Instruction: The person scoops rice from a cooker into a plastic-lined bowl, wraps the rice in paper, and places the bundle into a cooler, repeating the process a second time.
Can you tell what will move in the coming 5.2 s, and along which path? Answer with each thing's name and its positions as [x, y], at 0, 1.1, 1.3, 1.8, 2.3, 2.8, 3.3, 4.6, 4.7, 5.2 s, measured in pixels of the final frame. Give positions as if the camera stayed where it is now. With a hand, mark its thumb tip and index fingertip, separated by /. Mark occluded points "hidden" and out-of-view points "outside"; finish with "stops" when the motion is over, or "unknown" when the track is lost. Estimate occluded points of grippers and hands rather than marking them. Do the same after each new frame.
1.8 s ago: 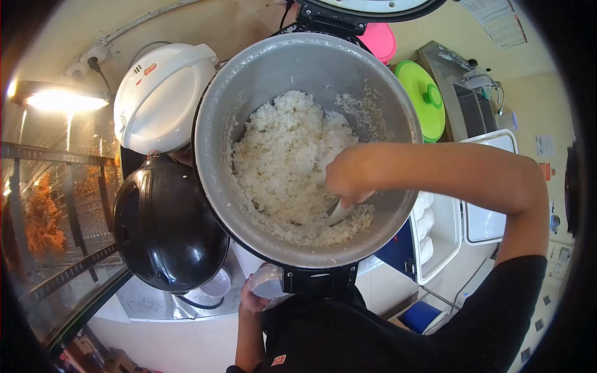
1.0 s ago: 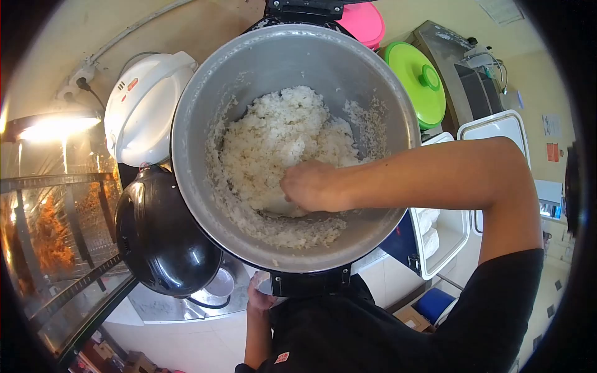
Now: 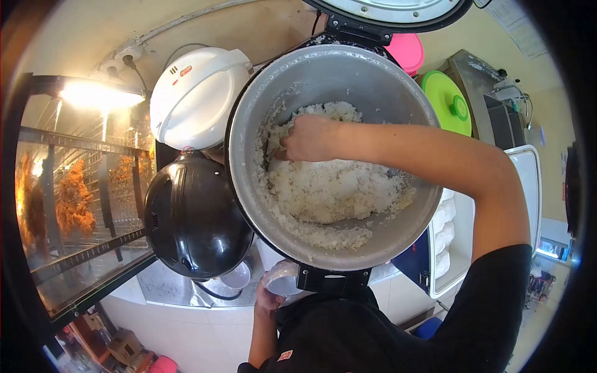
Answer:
white rice paddle: hidden [324, 143] [317, 148] [323, 153] [327, 199] [342, 103] [337, 158] [364, 108] [325, 151] [324, 149]
plastic-lined bowl: [283, 280] [283, 281] [278, 287] [238, 300] [298, 189] [194, 202] [180, 236] [281, 172] [270, 164] [205, 189]
left hand: [260, 271]/[283, 262] [258, 276]/[285, 261] [250, 283]/[281, 264] [190, 313]/[219, 257] [241, 187]/[307, 153] [135, 212]/[184, 165] [132, 240]/[167, 196] [214, 164]/[277, 119] [201, 154]/[263, 108] [141, 193]/[178, 143]
right hand: [297, 153]/[284, 153] [339, 138]/[329, 140] [323, 147]/[318, 146] [334, 154]/[333, 154] [382, 194]/[385, 178] [357, 107]/[359, 106] [347, 155]/[343, 157] [425, 136]/[390, 84] [382, 169]/[345, 150] [331, 147]/[319, 145]

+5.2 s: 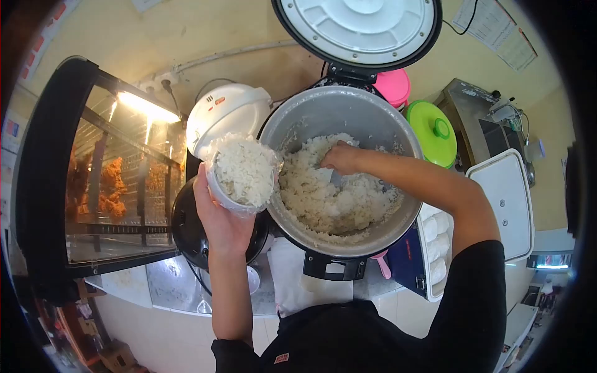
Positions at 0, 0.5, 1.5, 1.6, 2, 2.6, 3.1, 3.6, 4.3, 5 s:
white rice paddle: [328, 172] [346, 171] [375, 117] [373, 111] [327, 161] [334, 149] [349, 135] [336, 151] [327, 153] [312, 169]
plastic-lined bowl: [243, 174] [257, 175] [311, 167] [312, 173] [326, 181] [323, 185] [318, 177] [302, 157] [326, 193] [318, 185]
left hand: [197, 169]/[227, 143] [214, 170]/[249, 146] [265, 147]/[311, 133] [271, 151]/[316, 139] [303, 154]/[333, 150] [306, 152]/[330, 153] [304, 141]/[327, 144] [263, 146]/[298, 128] [305, 160]/[339, 155] [287, 165]/[320, 152]
right hand: [334, 170]/[325, 169] [359, 172]/[366, 174] [420, 167]/[412, 126] [412, 165]/[402, 131] [358, 207]/[341, 192] [379, 210]/[358, 192] [393, 192]/[376, 172] [368, 211]/[360, 188] [372, 207]/[351, 190] [363, 229]/[341, 212]

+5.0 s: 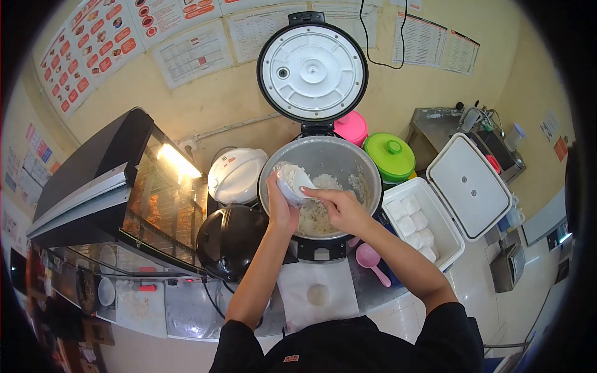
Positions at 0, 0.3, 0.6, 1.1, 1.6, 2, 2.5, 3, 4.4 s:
white rice paddle: [297, 191] [328, 171] [312, 197] [308, 193] [305, 192] [338, 199] [343, 208] [348, 206] [348, 206]
plastic-lined bowl: [293, 184] [295, 184] [306, 189] [300, 195] [292, 199] [263, 232] [339, 298] [360, 284] [365, 282]
left hand: [273, 171]/[292, 166] [282, 169]/[296, 166] [289, 172]/[300, 167] [275, 181]/[292, 170] [264, 176]/[283, 167] [237, 225]/[259, 209] [329, 286]/[346, 283] [349, 274]/[360, 274] [301, 333]/[307, 323]
right hand: [324, 204]/[304, 188] [346, 194]/[326, 180] [335, 207]/[314, 195] [330, 213]/[315, 194] [333, 207]/[318, 198] [341, 200]/[338, 196] [350, 191]/[344, 186] [384, 286]/[386, 277] [351, 370]/outside

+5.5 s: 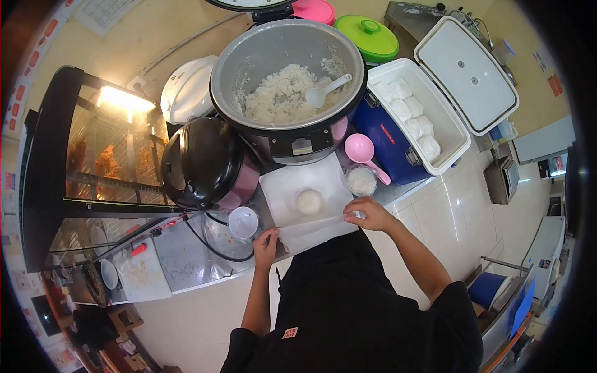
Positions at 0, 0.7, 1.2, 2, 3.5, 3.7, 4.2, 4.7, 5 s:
left hand: [277, 232]/[277, 231] [277, 246]/[289, 237] [274, 217]/[275, 219] [321, 233]/[314, 209] [302, 194]/[301, 192] [305, 202]/[304, 195] [317, 234]/[315, 215] [299, 231]/[297, 214] [292, 219]/[291, 212]
right hand: [348, 221]/[348, 216] [359, 227]/[347, 221] [341, 203]/[340, 211] [354, 199]/[348, 211] [323, 186]/[310, 170] [309, 196]/[304, 189] [320, 216]/[308, 205] [328, 226]/[319, 208] [333, 215]/[327, 201]

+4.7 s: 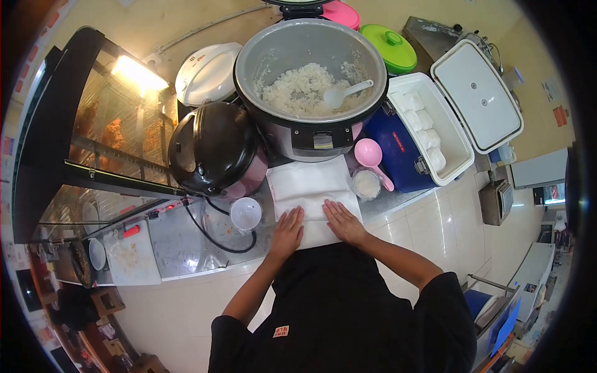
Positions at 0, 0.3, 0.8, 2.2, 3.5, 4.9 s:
white paper wrap with rice ball: [314, 203] [313, 207] [315, 206] [317, 212] [398, 165] [446, 150]
left hand: [302, 228]/[303, 210] [295, 215]/[295, 208] [299, 208]/[298, 206] [300, 211]/[296, 206] [375, 151]/[383, 154] [401, 150]/[403, 140]
right hand: [331, 225]/[325, 206] [337, 214]/[333, 200] [333, 208]/[333, 200] [334, 212]/[333, 206] [411, 167]/[412, 149] [449, 163]/[436, 151]

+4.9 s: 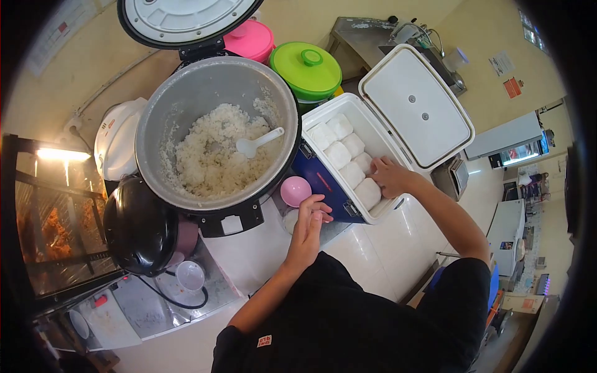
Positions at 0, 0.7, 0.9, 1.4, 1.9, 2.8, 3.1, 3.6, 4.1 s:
plastic-lined bowl: [292, 221] [292, 221] [292, 221] [292, 221] [292, 221] [298, 229] [279, 238] [248, 254] [244, 253]
left hand: [319, 212]/[323, 197] [324, 210]/[327, 200] [370, 174]/[375, 167] [365, 172]/[370, 166] [370, 166]/[375, 159] [274, 225]/[291, 224] [250, 265]/[232, 246] [252, 276]/[223, 250] [252, 277]/[222, 247]
right hand: [387, 189]/[370, 178] [382, 182]/[370, 177] [384, 185]/[370, 178] [386, 186]/[374, 183] [380, 184]/[367, 179] [319, 230]/[309, 219] [289, 225]/[276, 220] [248, 265]/[239, 259] [250, 267]/[234, 255]

